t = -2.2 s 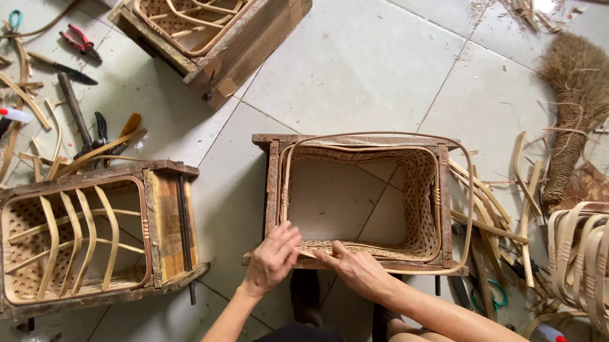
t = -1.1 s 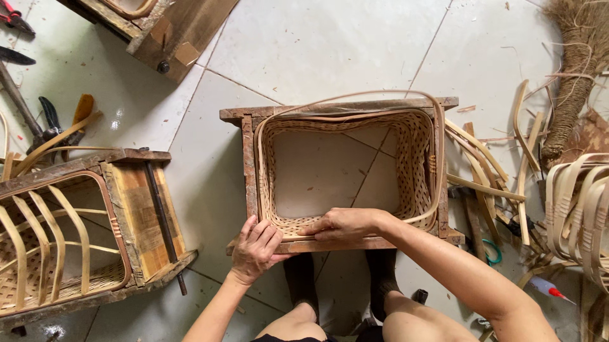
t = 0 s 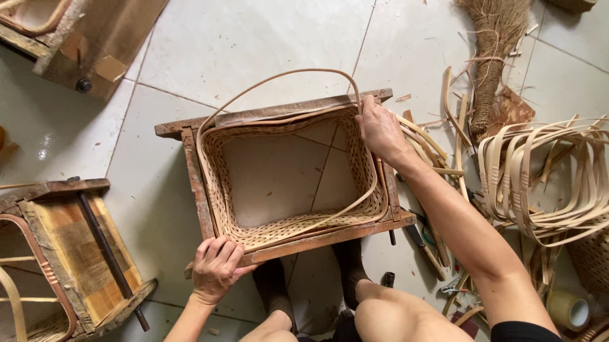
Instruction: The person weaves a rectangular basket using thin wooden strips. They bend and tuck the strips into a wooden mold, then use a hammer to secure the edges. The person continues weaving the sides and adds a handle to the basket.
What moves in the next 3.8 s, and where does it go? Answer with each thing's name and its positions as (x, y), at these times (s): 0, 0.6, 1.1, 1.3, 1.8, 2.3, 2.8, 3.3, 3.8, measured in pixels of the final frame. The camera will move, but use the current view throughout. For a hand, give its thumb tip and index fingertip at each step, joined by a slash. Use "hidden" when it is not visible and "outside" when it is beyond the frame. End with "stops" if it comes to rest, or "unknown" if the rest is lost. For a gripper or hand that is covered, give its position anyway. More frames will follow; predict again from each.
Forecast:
thin bamboo rim hoop: (287, 160) (291, 175) (291, 177) (293, 181) (282, 197) (269, 209) (270, 198) (271, 185) (273, 190)
left hand: (254, 263)/(240, 245) (256, 267)/(240, 250) (255, 268)/(240, 250) (255, 270)/(240, 253) (245, 287)/(228, 270) (241, 290)/(227, 277) (248, 289)/(231, 274) (248, 277)/(233, 263) (189, 180)/(174, 176)
right hand: (358, 114)/(365, 113) (382, 137)/(382, 140) (389, 234)/(373, 211) (390, 234)/(374, 216) (367, 252)/(362, 238) (345, 255)/(352, 244) (369, 184)/(343, 169) (260, 123)/(261, 122) (266, 147)/(267, 144)

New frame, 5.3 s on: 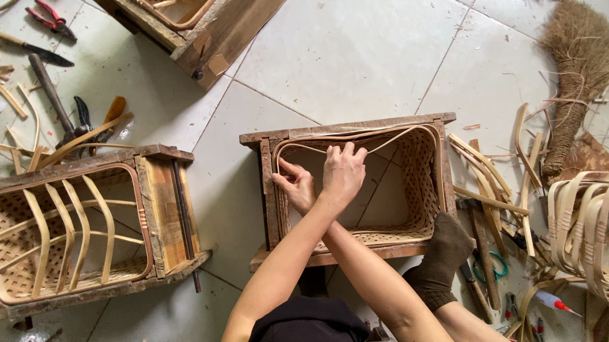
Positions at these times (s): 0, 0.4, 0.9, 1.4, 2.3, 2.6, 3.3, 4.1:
thin bamboo rim hoop: (357, 190) (355, 190) (341, 197) (339, 199) (339, 200) (338, 201) stops
left hand: (362, 166)/(362, 156) (358, 162)/(358, 154) (346, 159)/(351, 154) (344, 161)/(348, 157) (344, 160)/(348, 156) (345, 163)/(350, 162) (347, 179)/(345, 184) (350, 169)/(344, 172)
right hand: (273, 174)/(278, 156) (270, 174)/(276, 156) (397, 176)/(400, 165) (422, 188)/(441, 181) (442, 194)/(443, 187) (438, 196)/(441, 188) (435, 184)/(437, 186) (428, 192)/(442, 185)

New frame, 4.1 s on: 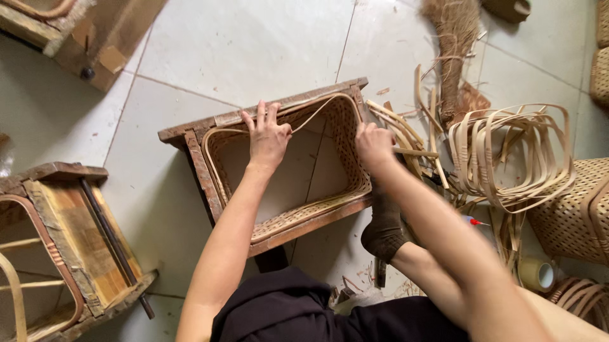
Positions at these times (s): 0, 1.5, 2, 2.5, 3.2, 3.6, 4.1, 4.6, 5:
thin bamboo rim hoop: (285, 171) (291, 166) (299, 164) (303, 156) (301, 156) (300, 158) (300, 157) (306, 151) (307, 149)
left hand: (291, 134)/(286, 138) (295, 133)/(290, 134) (304, 129)/(292, 93) (310, 114)/(286, 83) (310, 112)/(286, 84) (309, 110)/(287, 88) (310, 107)/(286, 86) (217, 138)/(204, 142) (217, 136)/(202, 142)
right hand: (361, 142)/(371, 133) (364, 122)/(355, 91) (329, 158)/(320, 147) (303, 202)/(308, 195) (299, 191)/(301, 187) (300, 193)/(303, 187) (300, 195)/(303, 187) (284, 112)/(280, 105) (282, 112)/(280, 108)

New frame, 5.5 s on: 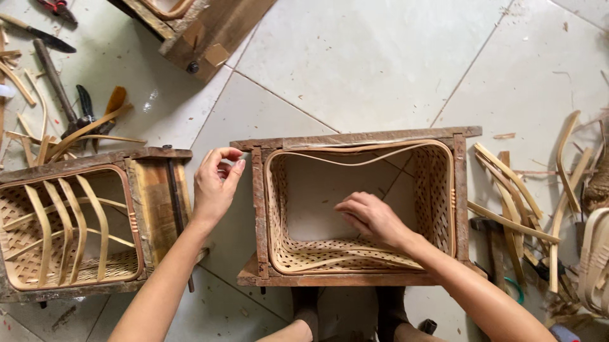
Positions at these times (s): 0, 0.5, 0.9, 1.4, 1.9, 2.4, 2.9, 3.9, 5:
thin bamboo rim hoop: (360, 209) (359, 210) (361, 205) (359, 210) (341, 218) (342, 220) (350, 216) (343, 213) (343, 213)
hammer with wooden handle: (497, 261) (497, 261) (497, 261) (497, 261) (497, 261) (497, 261) (497, 261) (497, 261) (479, 285)
left hand: (241, 162)/(235, 153) (253, 180)/(252, 173) (263, 172)/(254, 158) (297, 250)/(304, 241) (373, 275)/(373, 265) (375, 275)/(373, 268) (282, 252)/(287, 242) (289, 300)/(287, 278) (267, 282)/(260, 263)
right hand: (341, 216)/(334, 204) (265, 214)/(272, 173) (286, 213)/(280, 191) (349, 262)/(349, 257) (446, 269)/(445, 267) (438, 271)/(444, 266) (393, 280)/(387, 264) (498, 249)/(500, 243) (483, 249)/(487, 242)

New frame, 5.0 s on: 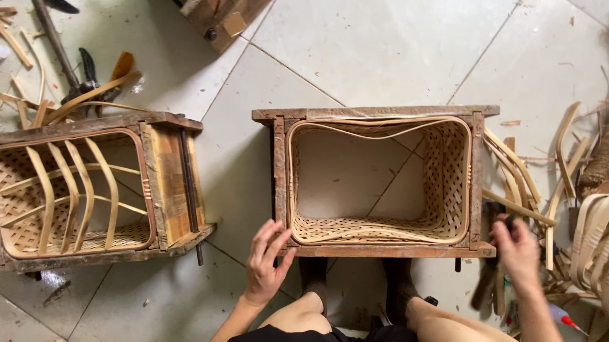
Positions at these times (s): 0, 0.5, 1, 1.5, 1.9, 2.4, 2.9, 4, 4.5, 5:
wooden mold with woven basket: (378, 181) (378, 181) (378, 181) (370, 149) (382, 189) (368, 180) (365, 178) (343, 148) (356, 203) (342, 211)
hammer with wooden handle: (491, 261) (509, 265) stops
long knife with wooden handle: hidden (463, 271) (459, 283) (508, 308) (487, 301) (471, 288) (500, 290) (453, 291) stops
bent bamboo brace strip: (554, 201) (554, 201) (554, 201) (554, 201) (554, 201) (554, 201) (554, 201) (549, 232) outside (435, 213)
left hand: (294, 250)/(289, 230) (317, 249)/(326, 216) (328, 206)/(351, 179) (370, 219)/(374, 215) (432, 242)/(417, 228) (453, 198)/(441, 179) (452, 199)/(442, 179) (363, 223)/(366, 220) (361, 286)/(359, 282) (453, 283)/(454, 266)
right hand: (496, 227)/(498, 222) (444, 253)/(459, 249) (440, 270)/(454, 254) (490, 277)/(477, 270) (462, 229)/(465, 232) (453, 219)/(454, 224) (462, 221)/(453, 229) (534, 260)/(539, 256) outside (447, 166)/(416, 174)

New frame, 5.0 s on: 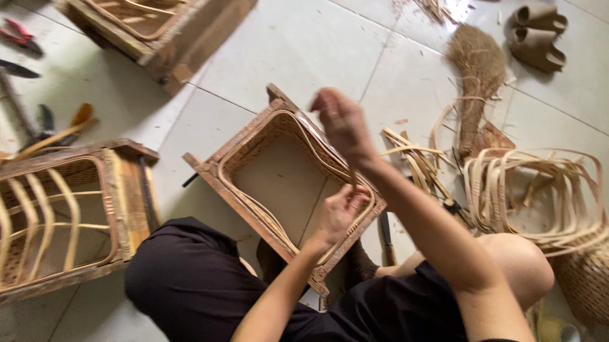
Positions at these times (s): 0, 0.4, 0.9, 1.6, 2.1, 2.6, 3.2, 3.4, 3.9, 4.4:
bent bamboo brace strip: (348, 161) (330, 154) (314, 151) (307, 157) (316, 156) (319, 162) (312, 157) (313, 159) (305, 171) (308, 175)
left hand: (366, 200)/(366, 191) (356, 193)/(355, 195) (340, 177)/(343, 187) (333, 183)/(334, 189) (337, 174)/(338, 177) (339, 183)/(335, 183) (317, 153)/(313, 156) (315, 151)/(315, 156) (300, 161)/(303, 164) (338, 250)/(333, 240)
right hand: (325, 97)/(314, 112) (298, 101)/(304, 108) (282, 126)/(281, 116) (272, 137)/(271, 124) (281, 122)/(280, 105) (334, 171)/(329, 136) (329, 177)/(336, 177) (326, 175)/(330, 187) (312, 187)/(318, 202) (407, 145)/(408, 146)

